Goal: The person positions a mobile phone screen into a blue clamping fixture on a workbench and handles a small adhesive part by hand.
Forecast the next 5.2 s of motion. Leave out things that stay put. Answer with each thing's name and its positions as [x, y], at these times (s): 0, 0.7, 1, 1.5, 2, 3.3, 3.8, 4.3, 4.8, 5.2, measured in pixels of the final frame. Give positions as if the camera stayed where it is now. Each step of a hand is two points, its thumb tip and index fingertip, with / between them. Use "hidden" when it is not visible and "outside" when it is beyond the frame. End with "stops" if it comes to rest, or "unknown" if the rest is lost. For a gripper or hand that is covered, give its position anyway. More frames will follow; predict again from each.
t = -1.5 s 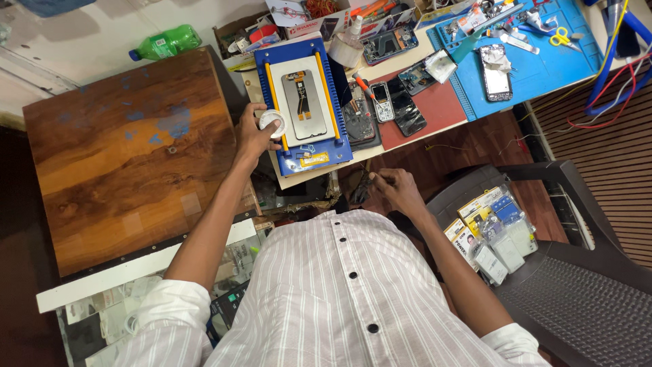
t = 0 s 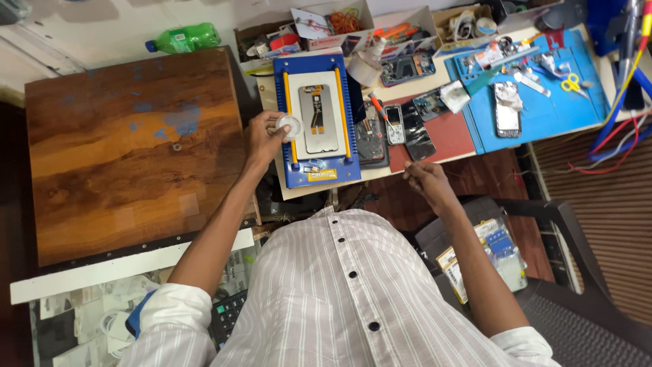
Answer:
small white round spool: [288, 127] [283, 136] [284, 136] [284, 138] [281, 140] [273, 149] [273, 154] [271, 163] [276, 171] [277, 175]
thin metal pin tool: hidden [403, 124] [404, 121] [407, 119] [406, 119] [388, 118] [386, 125] [381, 136] [377, 142] [375, 145]
left hand: [289, 127]/[285, 116] [282, 137]/[277, 126] [283, 137]/[279, 127] [283, 138]/[280, 129] [280, 140]/[276, 132] [272, 153]/[266, 141] [270, 158]/[264, 145] [268, 167]/[263, 155] [273, 174]/[267, 160] [274, 179]/[268, 166]
right hand: [407, 162]/[407, 178] [409, 126]/[406, 139] [408, 124]/[404, 137] [412, 120]/[410, 133] [408, 125]/[409, 137] [394, 122]/[395, 133] [390, 130]/[391, 141] [385, 143]/[386, 154] [384, 148]/[386, 160] [380, 152]/[382, 164]

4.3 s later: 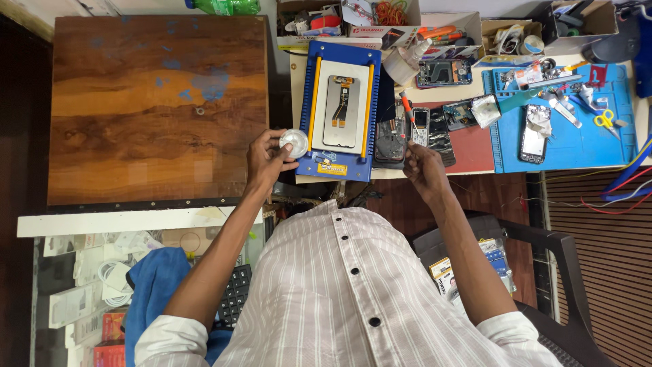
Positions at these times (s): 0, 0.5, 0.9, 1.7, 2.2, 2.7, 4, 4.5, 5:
small white round spool: [293, 143] [297, 151] [297, 156] [303, 169] [301, 173] [298, 177] [285, 134] [294, 129] [303, 123]
thin metal pin tool: [410, 136] [404, 141] [401, 144] [402, 150] [399, 148] [397, 146] hidden hidden hidden
left hand: [291, 146]/[287, 133] [294, 154]/[290, 139] [294, 159]/[290, 145] [300, 174]/[295, 157] [298, 177]/[294, 161] [296, 181]/[291, 166] [302, 152]/[297, 129] [311, 148]/[308, 125] [316, 142]/[316, 122]
right hand: [412, 144]/[411, 155] [410, 149]/[409, 161] [405, 152]/[405, 164] [403, 155]/[403, 167] [400, 153]/[400, 165] [397, 151]/[397, 164] [389, 171]/[393, 183] [399, 178]/[404, 194] [405, 182]/[409, 199]

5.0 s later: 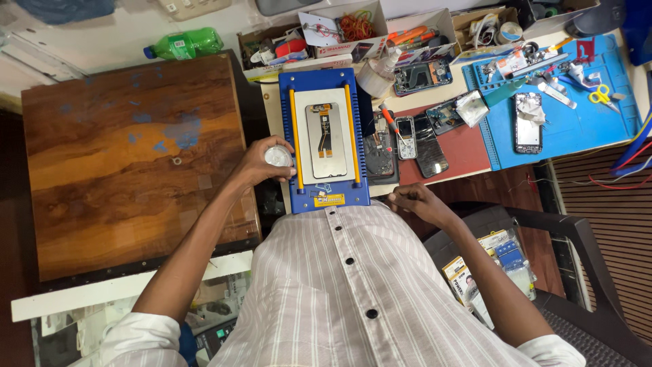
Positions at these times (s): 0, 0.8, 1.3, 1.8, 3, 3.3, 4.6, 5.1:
small white round spool: [278, 158] [289, 164] [288, 173] [280, 182] [252, 191] [255, 178] [294, 156] [297, 148]
left hand: [294, 174]/[291, 154] [305, 179]/[300, 158] [308, 184]/[299, 166] [300, 194]/[293, 177] [271, 208]/[264, 189] [277, 192]/[268, 175] [310, 173]/[305, 153] [313, 166]/[307, 147]
right hand: [389, 197]/[397, 212] [408, 147]/[396, 144] [390, 133]/[390, 141] [386, 154]/[394, 161] [365, 167]/[372, 175] [372, 172]/[374, 175] [399, 174]/[404, 182] [408, 180]/[413, 188]

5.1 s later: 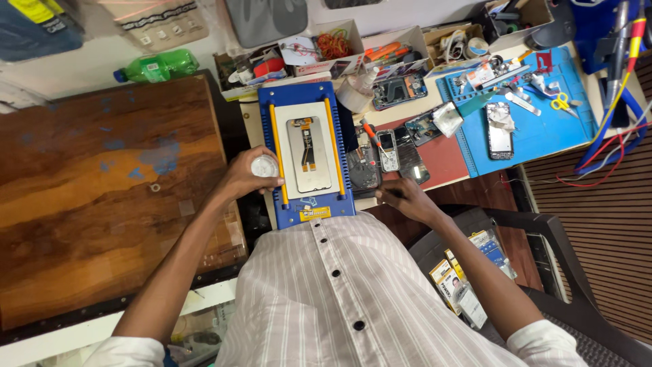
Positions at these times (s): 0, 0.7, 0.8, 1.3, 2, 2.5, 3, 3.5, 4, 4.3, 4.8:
small white round spool: [265, 167] [261, 184] [260, 186] [251, 197] [240, 219] [241, 237] [228, 229] [235, 207] [250, 189] [255, 185] [263, 175]
left hand: [282, 184]/[275, 166] [278, 198]/[273, 183] [278, 199]/[273, 184] [271, 207]/[264, 193] [262, 228]/[254, 214] [264, 244]/[254, 231] [251, 238]/[241, 225] [256, 220]/[248, 205] [269, 204]/[263, 188] [274, 201]/[268, 184] [279, 192]/[274, 176]
right hand: [376, 194]/[382, 201] [378, 197]/[385, 211] [378, 195]/[384, 209] [371, 187]/[378, 196] [356, 183]/[368, 190] [346, 182]/[354, 189] [343, 187]/[348, 192] [354, 195]/[361, 201] [368, 200]/[375, 208] [375, 204]/[380, 213] [382, 214]/[390, 225]

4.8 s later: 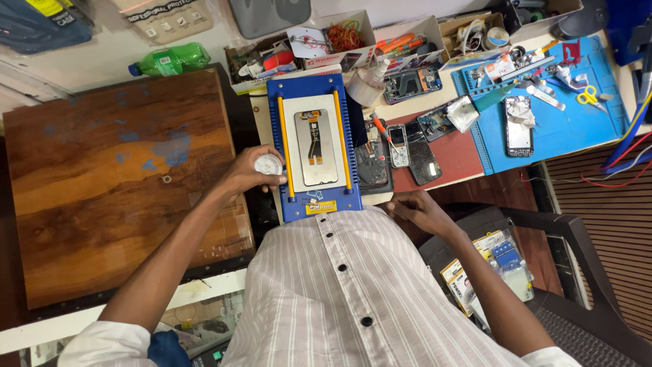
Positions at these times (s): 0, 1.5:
small white round spool: [268, 165] [259, 202]
left hand: [284, 182]/[280, 167] [280, 214]/[273, 200]
right hand: [388, 206]/[396, 218] [377, 181]/[389, 186]

